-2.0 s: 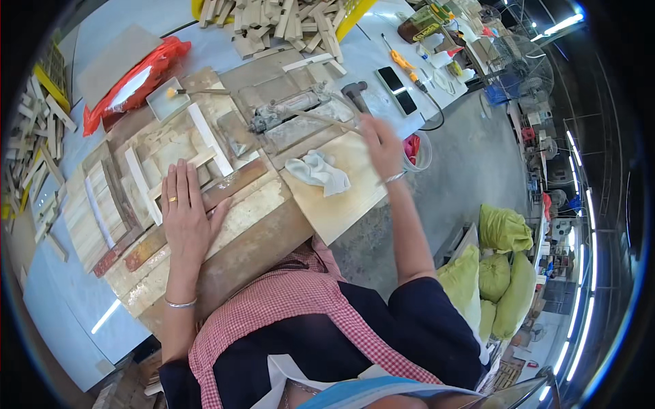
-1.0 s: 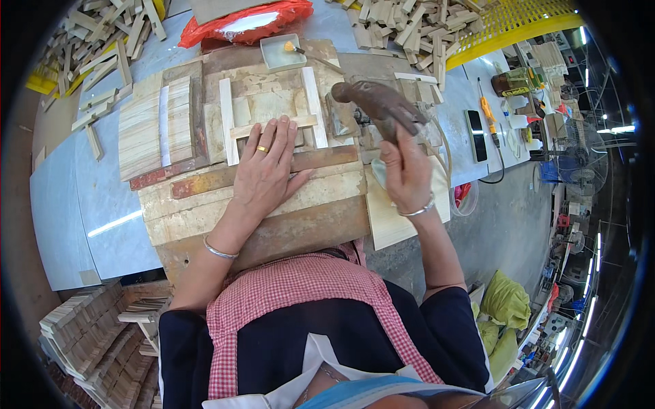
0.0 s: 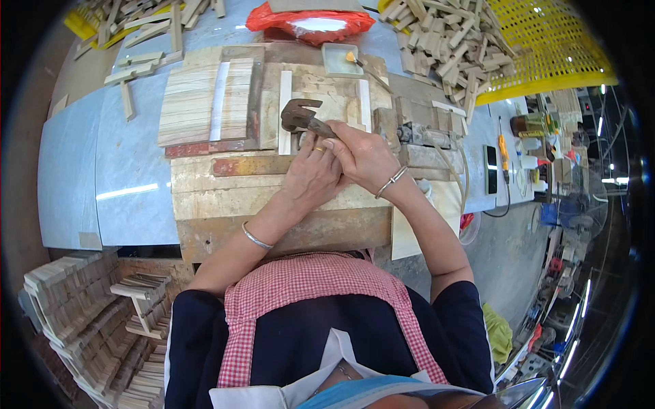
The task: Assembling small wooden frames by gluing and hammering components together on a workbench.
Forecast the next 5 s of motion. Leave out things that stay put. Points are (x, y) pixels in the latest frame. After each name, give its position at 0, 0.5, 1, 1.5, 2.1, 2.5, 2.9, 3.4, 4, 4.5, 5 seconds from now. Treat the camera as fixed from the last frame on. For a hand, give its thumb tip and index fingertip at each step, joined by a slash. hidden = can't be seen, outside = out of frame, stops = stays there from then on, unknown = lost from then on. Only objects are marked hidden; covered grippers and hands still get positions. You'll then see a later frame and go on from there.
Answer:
claw hammer: (309, 121) (460, 144) (478, 167) (476, 159) hidden hidden hidden hidden (470, 169) stops
H-shaped wooden frame: (325, 126) (325, 126) (353, 110) (210, 206) (149, 263) (140, 306) (143, 305) (138, 303) (136, 309) stops
wooden side strip: hidden hidden hidden hidden hidden hidden hidden (181, 142) (289, 101) stops
left hand: (348, 177)/(342, 143) (348, 171)/(344, 127) (353, 129)/(352, 116) (229, 216)/(206, 202) (158, 271)/(146, 268) (145, 313)/(137, 311) (148, 315)/(138, 311) (129, 287)/(119, 278) (207, 183)/(207, 163) (281, 142)/(284, 121) (273, 141)/(275, 121)
right hand: (333, 143)/(332, 124) (457, 172)/(460, 157) (473, 174)/(477, 168) (469, 161)/(474, 155) (477, 130)/(478, 119) (445, 114)/(444, 101) (286, 123)/(273, 111) (179, 155)/(171, 148) (286, 81)/(288, 66) (307, 81)/(303, 69) (453, 119)/(450, 108)

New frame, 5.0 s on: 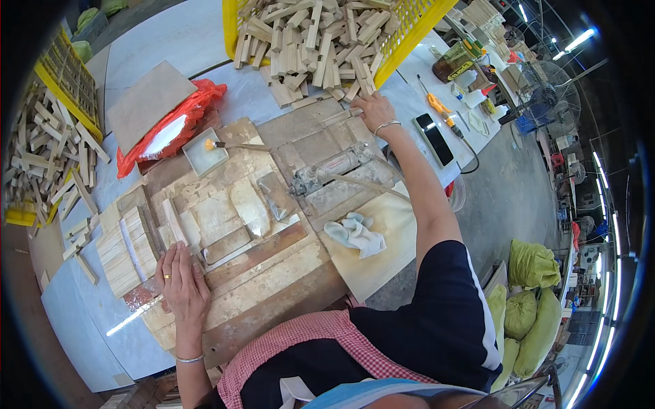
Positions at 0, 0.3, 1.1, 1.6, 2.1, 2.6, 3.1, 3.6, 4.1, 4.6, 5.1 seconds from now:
pale wiping rag: (355, 234) (355, 234) (355, 234) (355, 234) (355, 234) (355, 234) (355, 234) (355, 234) (355, 234) (344, 235) (319, 213)
notched wooden crossbar: (343, 117) (332, 90) (213, 233) (218, 231) (222, 230) (225, 232) (228, 226) stops
wooden side strip: hidden hidden (119, 209) (119, 209) (119, 209) (114, 222) (260, 180) (270, 192) (260, 193) (248, 201) (248, 201)
left hand: (192, 264)/(183, 247) (190, 268)/(183, 248) (200, 262)/(186, 243) (237, 259)/(205, 236) (277, 257)/(242, 222) (282, 260)/(250, 225) (273, 258)/(244, 222) (277, 256)/(253, 218) (278, 253)/(269, 218) (272, 257)/(256, 223) (267, 255)/(237, 223)
right hand: (364, 115)/(355, 106) (350, 112)/(355, 105) (245, 219)/(235, 212) (244, 218)/(237, 214) (146, 208)/(143, 196) (112, 224)/(106, 208) (237, 158)/(236, 135) (245, 167)/(245, 148) (245, 165)/(240, 152) (334, 211)/(328, 199) (325, 217)/(320, 207)

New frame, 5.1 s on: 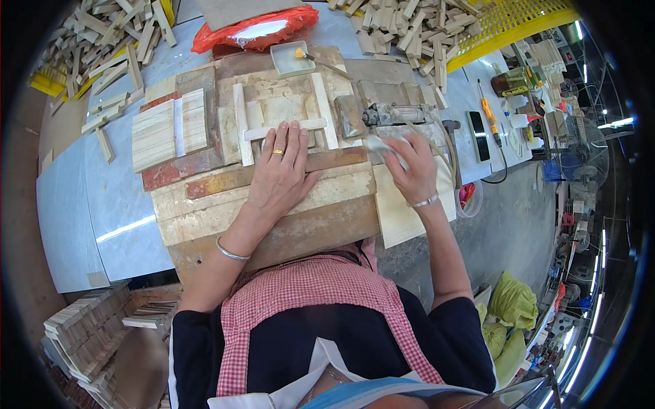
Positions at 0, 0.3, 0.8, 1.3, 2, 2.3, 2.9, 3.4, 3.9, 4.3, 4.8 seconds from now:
claw hammer: (453, 143) (453, 143) (453, 143) (453, 143) (453, 143) (453, 143) (453, 143) (453, 143) (453, 143) (453, 143) (470, 129)
pale wiping rag: (381, 147) (320, 98) (253, 97) (372, 169) (407, 177) (403, 183) (348, 123) (242, 132) (418, 137) (415, 185) (415, 185)
wooden side strip: (242, 124) (242, 124) (242, 124) (241, 118) (256, 97) (255, 95) (242, 123) stops
notched wooden crossbar: (286, 128) (286, 128) (286, 128) (286, 126) (294, 108) (296, 107) (286, 128) stops
wooden side strip: (324, 110) (324, 110) (324, 111) (324, 111) (338, 100) (335, 100) (323, 108) stops
left hand: (316, 171)/(302, 129) (319, 175)/(304, 130) (322, 176)/(308, 141) (301, 138)/(299, 116) (284, 130)/(297, 133) (302, 114)/(306, 102) (314, 161)/(292, 121) (320, 180)/(298, 148) (316, 175)/(297, 127) stops
right hand: (385, 153)/(385, 142) (332, 107)/(321, 96) (277, 100)/(270, 95) (384, 165)/(377, 158) (397, 187)/(402, 167) (400, 190)/(401, 176) (352, 134)/(349, 124) (257, 134)/(255, 133) (409, 147)/(412, 138) (456, 152)/(461, 147) (464, 145)/(470, 143)

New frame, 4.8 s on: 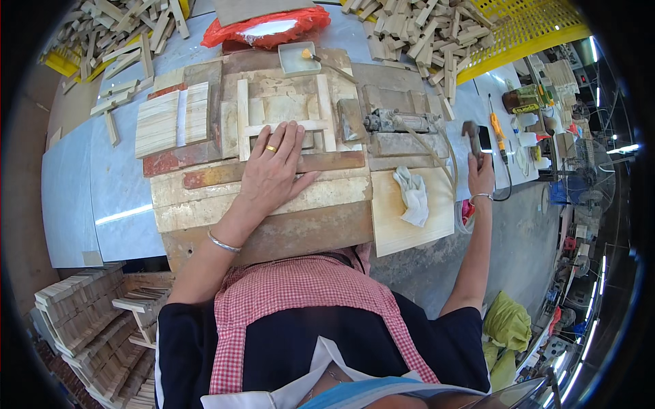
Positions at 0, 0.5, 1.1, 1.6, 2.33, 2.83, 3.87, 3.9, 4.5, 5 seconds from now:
claw hammer: (474, 141) (348, 128) (287, 98) (366, 90) (458, 161) (458, 163) stops
pale wiping rag: (411, 196) (411, 196) (411, 196) (411, 196) (411, 196) (405, 181) (315, 110) (310, 111) (256, 113) (409, 182)
wooden side strip: (244, 120) (244, 120) (244, 120) (244, 120) (185, 102) (117, 347) (135, 341) (134, 341) hidden hidden
notched wooden crossbar: (287, 127) (287, 127) (287, 127) (287, 127) (240, 82) (110, 322) (133, 323) (132, 324) hidden hidden
wooden side strip: (325, 111) (325, 111) (325, 111) (325, 111) (276, 43) (96, 302) (128, 309) stops
left hand: (313, 172)/(299, 127) (312, 174)/(299, 129) (316, 176)/(300, 136) (314, 175)/(299, 130) (241, 92)/(236, 81) (115, 314)/(109, 315) (126, 319)/(118, 314) (124, 318)/(116, 313) (132, 278)/(123, 267) (192, 227)/(188, 212)
right hand: (467, 157)/(474, 156) (365, 152)/(372, 145) (306, 132)/(316, 125) (381, 128)/(388, 126) (460, 173)/(465, 172) (413, 168)/(415, 156) (333, 109)/(334, 106) (329, 108)/(331, 106) (268, 110)/(273, 104) (407, 179)/(413, 174)

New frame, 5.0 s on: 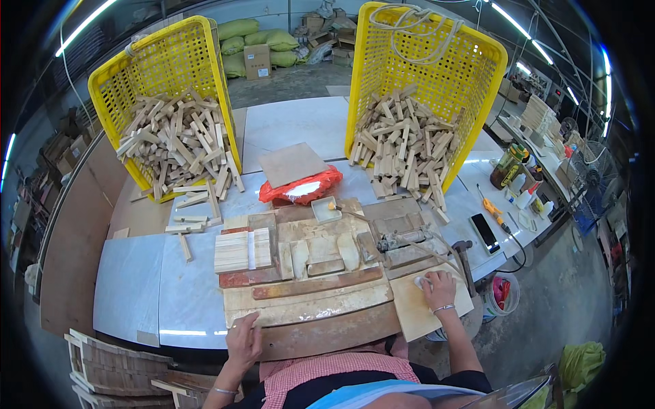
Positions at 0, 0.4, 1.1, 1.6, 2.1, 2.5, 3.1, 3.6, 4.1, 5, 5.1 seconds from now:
pale wiping rag: (423, 282) (430, 294) stops
wooden side strip: hidden hidden (233, 268) (298, 235) (299, 251) (292, 249) (294, 242) (294, 250) stops
notched wooden crossbar: hidden hidden hidden hidden hidden hidden (433, 208) (436, 191) (416, 181) (321, 258) (321, 259)
left hand: (255, 328)/(254, 316) (277, 327)/(277, 318) (285, 317)/(285, 309) (286, 324)/(285, 313) (280, 327)/(280, 315) (279, 325)/(279, 314) (298, 278)/(293, 260) (293, 278)/(290, 262) (292, 275)/(291, 258) (308, 278)/(299, 259) (320, 279)/(308, 258)
right hand: (423, 282)/(428, 277) (307, 264)/(304, 252) (246, 271)/(244, 268) (314, 235)/(302, 208) (300, 246)/(291, 226) (292, 239)/(298, 225) (300, 235)/(301, 224) (433, 205)/(444, 200) (420, 203)/(426, 203) (359, 257)/(339, 257) (359, 257)/(339, 257)

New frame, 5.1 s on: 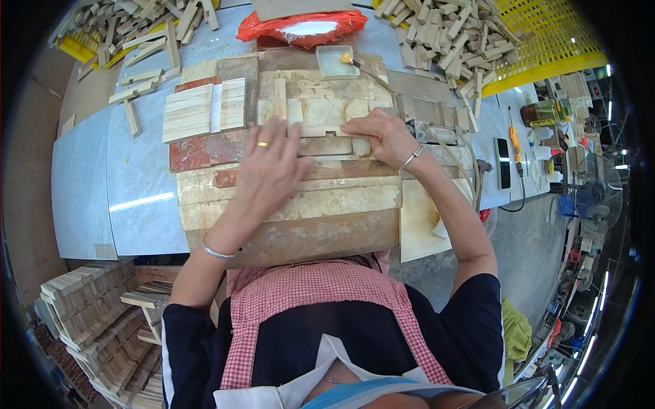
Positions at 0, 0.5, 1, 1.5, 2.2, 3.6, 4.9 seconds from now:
pale wiping rag: (440, 227) (440, 227) (440, 227) (440, 227) hidden (436, 189) (435, 178)
wooden side strip: (215, 67) (215, 67) (209, 75) (374, 103) (371, 128) (363, 118) (364, 118)
left hand: (315, 159)/(301, 126) (357, 183)/(348, 135) (362, 184)/(360, 154) (354, 181)/(350, 138) (353, 179)/(346, 135) (348, 177)/(344, 132) (340, 131)/(336, 122)
right hand: (370, 135)/(344, 129) (331, 96)/(317, 82) (200, 94)/(200, 81) (360, 76)/(364, 50) (361, 101)/(365, 79) (434, 195)/(437, 182) (436, 177)/(437, 170)

